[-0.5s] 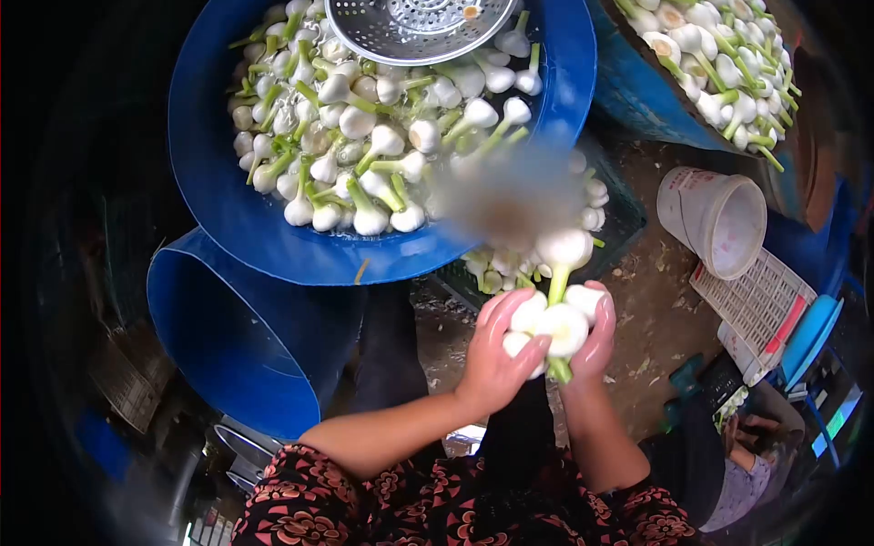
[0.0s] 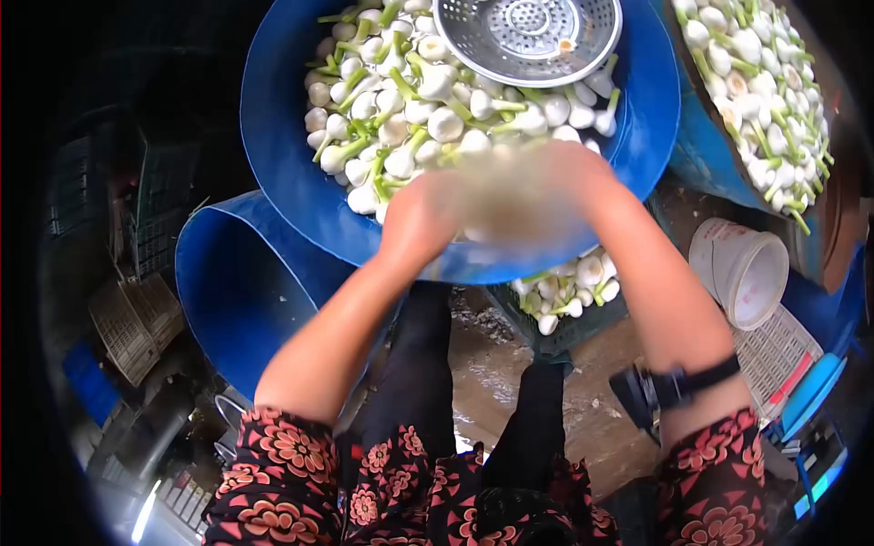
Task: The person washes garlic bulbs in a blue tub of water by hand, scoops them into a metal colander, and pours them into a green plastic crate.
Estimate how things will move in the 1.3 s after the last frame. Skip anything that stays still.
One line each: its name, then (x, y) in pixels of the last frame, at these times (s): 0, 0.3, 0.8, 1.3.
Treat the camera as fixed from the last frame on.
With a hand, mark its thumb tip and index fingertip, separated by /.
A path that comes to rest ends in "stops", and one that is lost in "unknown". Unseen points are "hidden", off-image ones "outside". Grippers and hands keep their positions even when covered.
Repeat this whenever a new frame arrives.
handful of white garlic bulbs: hidden hidden (358, 118) (384, 96)
left hand: (461, 202)/(465, 195) (475, 186)/(475, 179) (326, 145)/(321, 135) (340, 105)/(339, 117)
right hand: (550, 173)/(547, 163) (532, 181)/(541, 177) (395, 100)/(407, 88) (418, 62)/(436, 56)

